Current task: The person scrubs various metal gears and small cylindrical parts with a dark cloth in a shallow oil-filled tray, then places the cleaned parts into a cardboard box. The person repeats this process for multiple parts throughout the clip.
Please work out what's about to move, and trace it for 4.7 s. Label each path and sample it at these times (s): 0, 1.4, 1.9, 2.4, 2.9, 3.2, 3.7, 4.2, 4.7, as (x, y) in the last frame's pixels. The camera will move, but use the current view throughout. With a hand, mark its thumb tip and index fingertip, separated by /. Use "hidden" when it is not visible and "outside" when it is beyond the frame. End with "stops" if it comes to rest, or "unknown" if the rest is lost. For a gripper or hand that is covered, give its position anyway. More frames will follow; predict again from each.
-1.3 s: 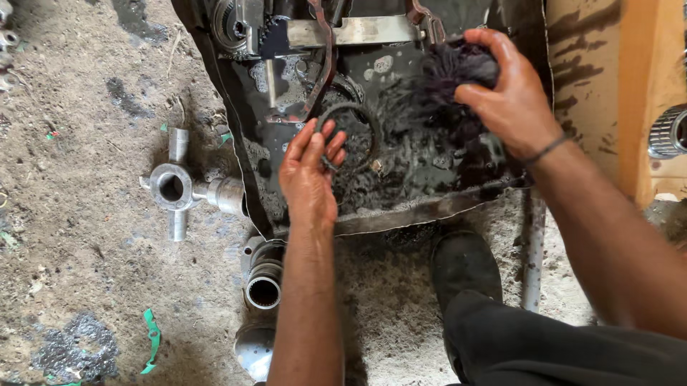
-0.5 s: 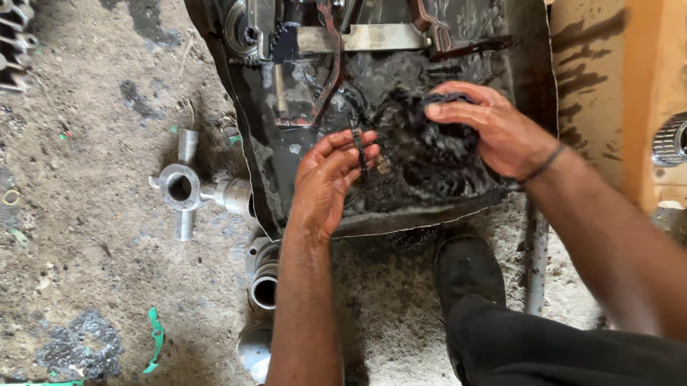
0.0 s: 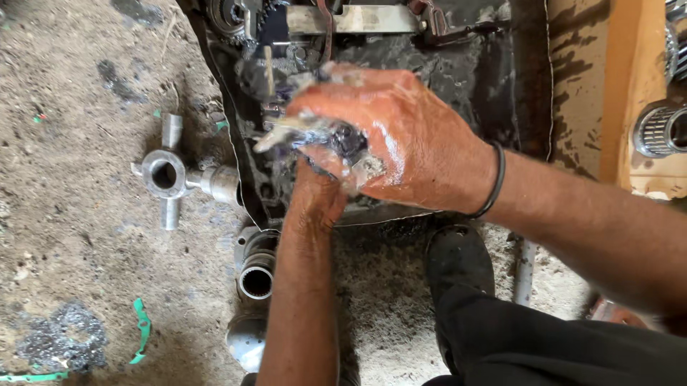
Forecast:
dark cleaning cloth: (335, 137) (459, 87) stops
thin toothed metal ring: hidden (326, 172) (333, 178) (334, 175) (339, 166) (351, 143) (355, 130) (355, 135) (362, 137)
left hand: (335, 139)/(343, 116) (304, 160)/(294, 145) (303, 162)/(295, 150) (316, 164)/(297, 155) (324, 178)/(324, 152) (337, 159)/(337, 127) (335, 149)/(336, 118) (330, 158)/(348, 126) (342, 150)/(351, 121)
right hand: (306, 150)/(298, 128) (352, 188)/(352, 175) (359, 186)/(361, 170) (361, 187)/(362, 171) (349, 180)/(366, 151) (369, 163)/(368, 148) (384, 145)/(383, 126) (387, 151)/(389, 127) (382, 156)/(387, 124)

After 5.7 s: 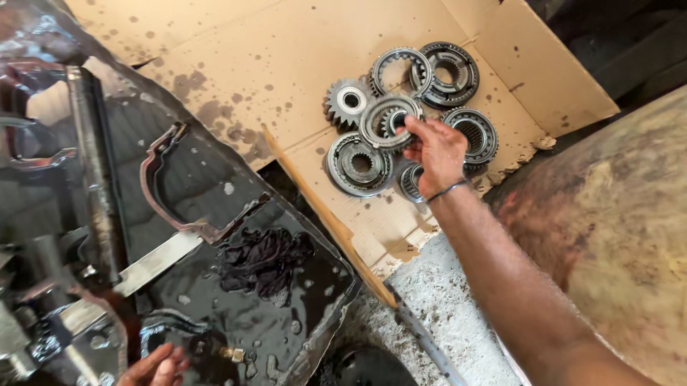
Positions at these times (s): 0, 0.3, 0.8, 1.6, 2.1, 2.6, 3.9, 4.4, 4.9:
dark cleaning cloth: (264, 263) (264, 263) (264, 263) (264, 263) (264, 263) (245, 268) (261, 272) (259, 276) (281, 258)
thin toothed metal ring: (391, 122) (411, 106) (453, 80) (448, 68) hidden hidden hidden hidden hidden
thick steel gear with wide bore: (27, 311) (27, 311) (27, 311) (27, 311) (27, 311) (27, 311) (11, 356) outside (225, 331)
left hand: (171, 358)/(170, 343) (177, 350)/(181, 326) (183, 347)/(182, 335) (187, 354)/(185, 346) (196, 351)/(188, 347) outside (27, 385)/(13, 384) outside (193, 357)/(194, 344)
right hand: (410, 118)/(414, 118) (428, 101)/(429, 104) (472, 72)/(472, 74) (468, 77)/(466, 78) (366, 100)/(361, 100) (224, 335)/(200, 291) (260, 312)/(237, 280) (265, 308)/(240, 283) (271, 309)/(243, 282)

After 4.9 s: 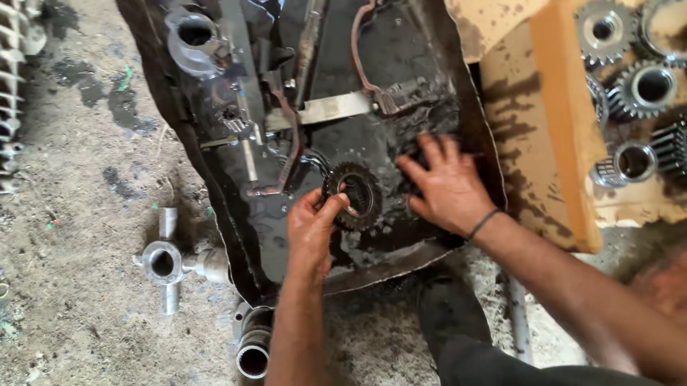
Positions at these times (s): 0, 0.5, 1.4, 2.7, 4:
dark cleaning cloth: (429, 159) (431, 165) (391, 209) (400, 134) (361, 212)
left hand: (343, 195)/(343, 187) (342, 200)/(343, 195) (321, 196)/(343, 189) (325, 197)/(333, 192) (320, 192)/(339, 181)
right hand: (413, 195)/(403, 158) (436, 187)/(420, 169) (393, 222)/(377, 215) (400, 162)/(398, 142) (369, 229)/(355, 213)

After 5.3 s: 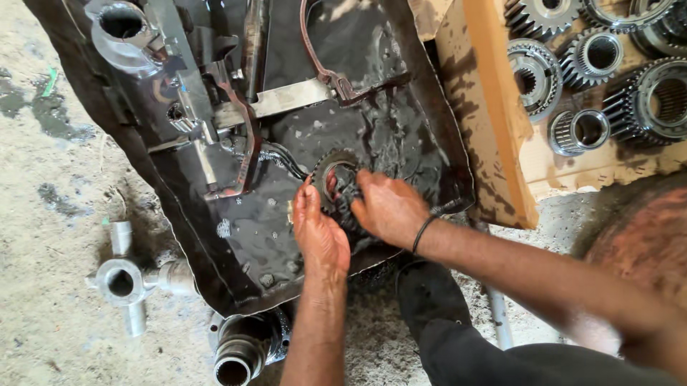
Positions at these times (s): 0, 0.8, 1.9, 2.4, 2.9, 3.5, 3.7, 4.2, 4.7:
dark cleaning cloth: (352, 195) (385, 143) hidden hidden hidden (384, 156) (372, 157) (339, 200) (376, 151)
thick steel gear with wide bore: (339, 182) (346, 196) hidden hidden hidden (331, 193) (327, 183) (327, 198) (355, 173)
left hand: (311, 189)/(313, 176) (328, 196)/(327, 194) (333, 192)/(319, 184) unknown
right hand: (353, 204)/(365, 184) (388, 177)/(373, 143) unknown

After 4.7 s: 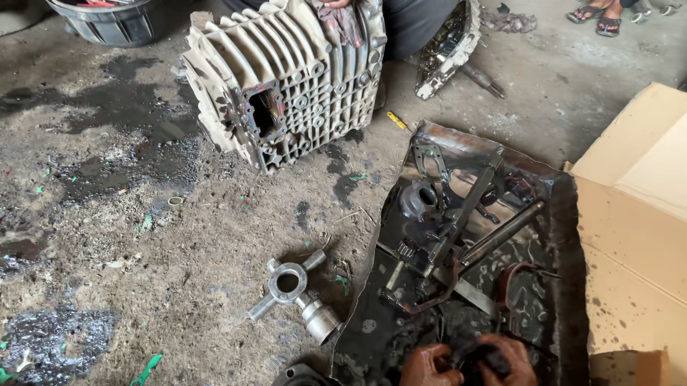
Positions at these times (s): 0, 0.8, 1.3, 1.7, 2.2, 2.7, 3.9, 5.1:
dark cleaning cloth: (480, 359) (469, 359) (460, 359) (462, 356) (470, 382) outside outside (437, 375)
thick steel gear with wide bore: (451, 359) (455, 353) (457, 348) (457, 344) (457, 339) (472, 350) (425, 348) (399, 322)
left hand: (448, 372)/(450, 356) (437, 347)/(430, 329) (438, 354)/(435, 335) (449, 368)/(446, 349) (446, 350)/(438, 330) (441, 341)/(449, 334) (400, 309)/(440, 322) (381, 290)/(402, 290)
right hand: (476, 362)/(476, 340) outside/(482, 362) (463, 383)/(452, 354) (459, 371)/(458, 353) (462, 382)/(466, 371) (515, 375)/(492, 359) outside/(485, 380) (427, 358)/(423, 349)

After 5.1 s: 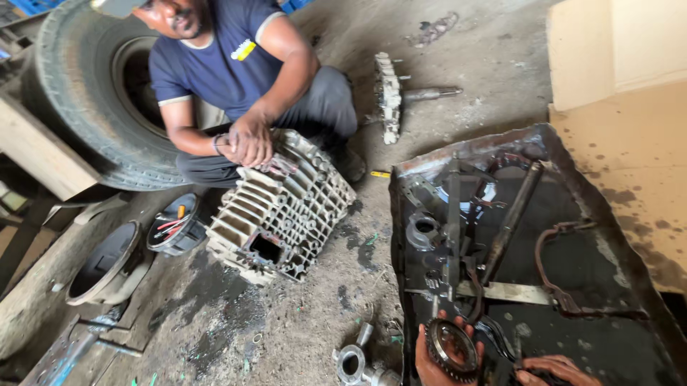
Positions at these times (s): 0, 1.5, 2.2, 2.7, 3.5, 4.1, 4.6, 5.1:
dark cleaning cloth: (542, 377) (577, 366) (618, 376) (615, 354) (506, 373) (527, 374) (566, 371) (598, 339)
thick steel gear with wide bore: (452, 347) (480, 369) (461, 365) (483, 375) outside (505, 376) (487, 374) (482, 377)
left hand: (418, 326)/(441, 313) (447, 342)/(489, 336) (443, 342)/(464, 333) (456, 342)/(492, 343) (475, 355)/(500, 355) (491, 351)/(501, 336) (458, 345)/(490, 336) (452, 339)/(496, 342)
right hand: (519, 365)/(514, 354) (558, 357)/(555, 337) (644, 365)/(634, 349) outside/(589, 361) outside/(492, 373) (524, 383)/(524, 368) (559, 352)/(551, 348) (584, 365)/(590, 346)

